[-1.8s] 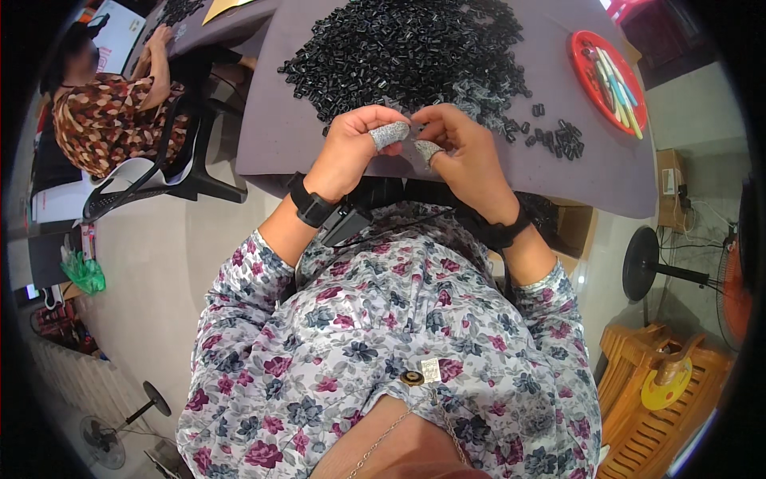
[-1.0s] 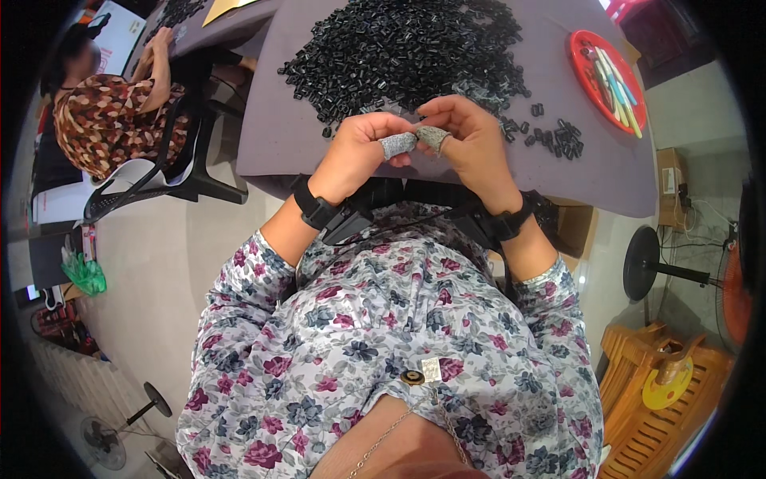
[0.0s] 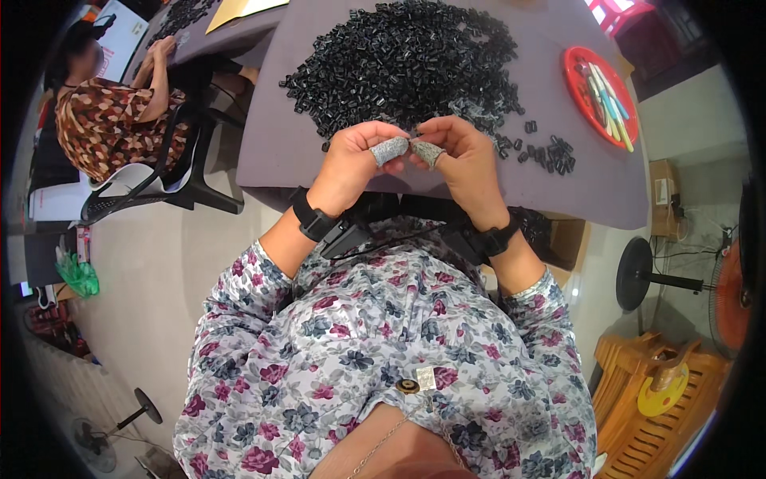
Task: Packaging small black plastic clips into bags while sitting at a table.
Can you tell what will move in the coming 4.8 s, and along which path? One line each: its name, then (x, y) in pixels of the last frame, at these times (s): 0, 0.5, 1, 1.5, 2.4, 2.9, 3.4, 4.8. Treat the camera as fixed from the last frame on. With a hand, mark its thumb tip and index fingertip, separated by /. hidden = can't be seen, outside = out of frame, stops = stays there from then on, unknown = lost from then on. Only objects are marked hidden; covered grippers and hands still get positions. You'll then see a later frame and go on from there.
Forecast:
small black plastic clip: (409, 143) (399, 134) (405, 138) (407, 150) (373, 146) (404, 133) (395, 131) (417, 157)
small grey plastic pin: (413, 139) (405, 134) (410, 139) (398, 141) (379, 145) (411, 135) (401, 130) hidden
small black plastic clip: hidden hidden hidden hidden hidden hidden (434, 101) (424, 157)
left hand: (395, 143)/(407, 136) (388, 135)/(401, 130) (392, 139)/(406, 134) (398, 154)/(408, 144) (361, 147)/(370, 139) (393, 130)/(402, 126) (381, 129)/(390, 124) (403, 156)/(415, 150)
right hand: (421, 145)/(418, 130) (425, 150)/(420, 128) (416, 153)/(411, 129) (419, 161)/(410, 134) (409, 156)/(398, 148) (437, 93)/(421, 72) (444, 108)/(438, 95) (434, 167)/(423, 150)

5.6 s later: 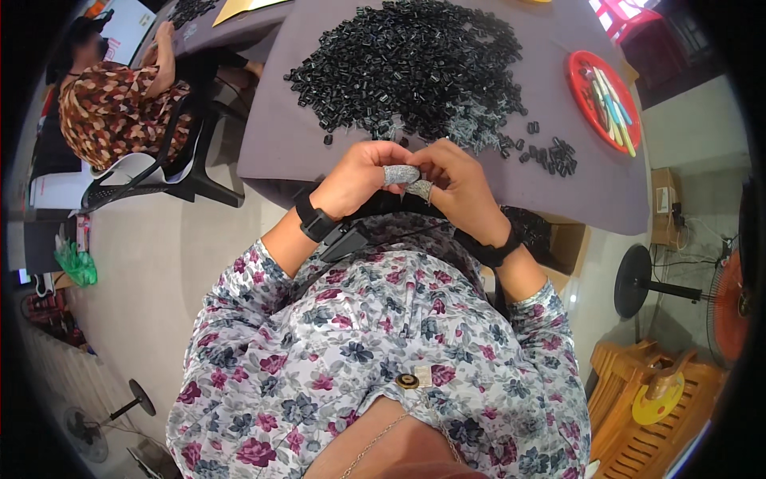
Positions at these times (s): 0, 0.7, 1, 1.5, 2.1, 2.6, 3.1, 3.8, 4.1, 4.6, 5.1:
small black plastic clip: (418, 171) (417, 198) (424, 188) hidden hidden hidden hidden hidden hidden hidden hidden
small black plastic clip: (423, 175) (420, 200) (428, 191) hidden hidden hidden hidden hidden hidden hidden hidden
small black plastic clip: hidden (403, 143) (403, 143) (403, 143) (403, 143) hidden hidden (402, 160) (409, 166) (421, 171) (420, 172)
small grey plastic pin: hidden hidden hidden hidden hidden hidden hidden (439, 162) (437, 166) (426, 171) (425, 172)
left hand: (403, 170)/(417, 164) (402, 193)/(408, 198) (413, 188)/(420, 190) (412, 212)/(417, 215) (430, 198)/(426, 211) (382, 146)/(401, 137) (377, 153)/(391, 143) (390, 161)/(400, 157) (397, 168)/(409, 162) (407, 175)/(420, 168) (406, 174)/(419, 168)
right hand: (431, 185)/(411, 159) (426, 208)/(408, 185) (428, 203)/(417, 178) (423, 220)/(420, 200) (426, 211)/(444, 202) (497, 162)/(500, 151) (453, 170)/(446, 160) (452, 169)/(451, 159) (448, 178)/(446, 165) (446, 184)/(433, 164) (445, 183)/(432, 161)

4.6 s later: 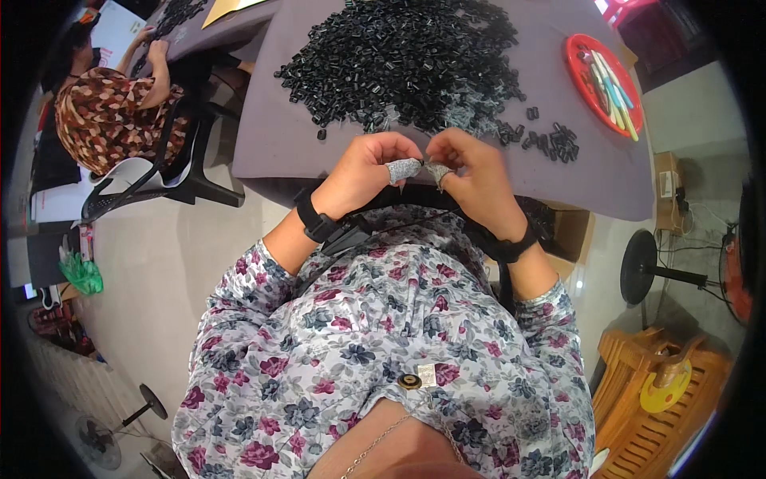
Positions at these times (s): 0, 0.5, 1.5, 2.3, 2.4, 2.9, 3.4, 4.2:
small black plastic clip: (420, 162) (419, 162) (417, 170) (403, 147) stops
small grey plastic pin: (426, 162) (424, 162) hidden (415, 146) stops
left hand: (406, 167)/(419, 159) (406, 166)/(419, 159) (403, 169)/(418, 164) (399, 147)/(406, 145) stops
right hand: (447, 174)/(433, 154) (445, 173)/(432, 151) (433, 176)/(425, 157) (455, 129)/(441, 110) (458, 128)/(445, 109) (445, 181)/(430, 166) (404, 220)/(396, 216) (430, 221)/(419, 212)

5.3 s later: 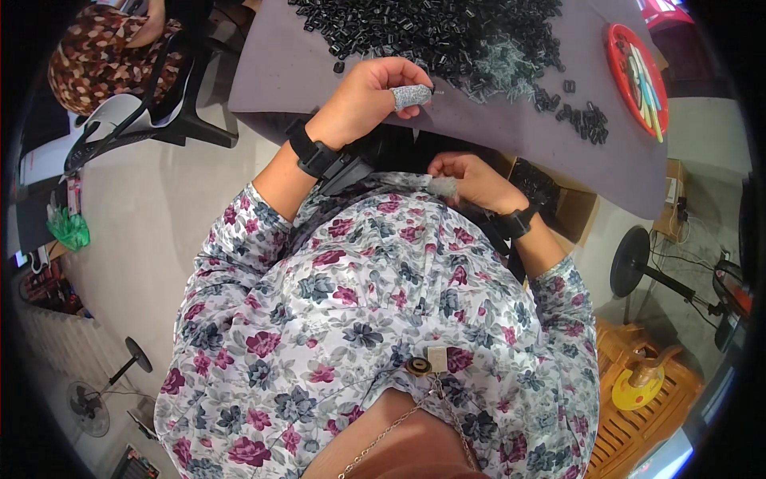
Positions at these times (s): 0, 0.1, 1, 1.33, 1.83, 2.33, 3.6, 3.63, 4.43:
small black plastic clip: (431, 91) (431, 90) (430, 92) (429, 94) (429, 93) (431, 92) (431, 87) (432, 87) (441, 79)
small black plastic clip: hidden hidden hidden hidden hidden hidden (463, 61) (463, 61) (457, 80)
left hand: (419, 91)/(430, 87) (418, 92)/(430, 87) (418, 91)/(430, 87) (420, 94)/(428, 91) (420, 95)/(426, 92) (421, 94)/(430, 91) (422, 87)/(430, 84) (422, 87)/(429, 83) (426, 78)/(435, 70)
right hand: (431, 181)/(427, 184) (428, 191)/(423, 188) (441, 180)/(426, 177) (474, 185)/(457, 177) (545, 38)/(526, 24) (456, 67)/(445, 57) (472, 72)/(466, 57) (474, 72)/(466, 57) (475, 83)/(461, 73)

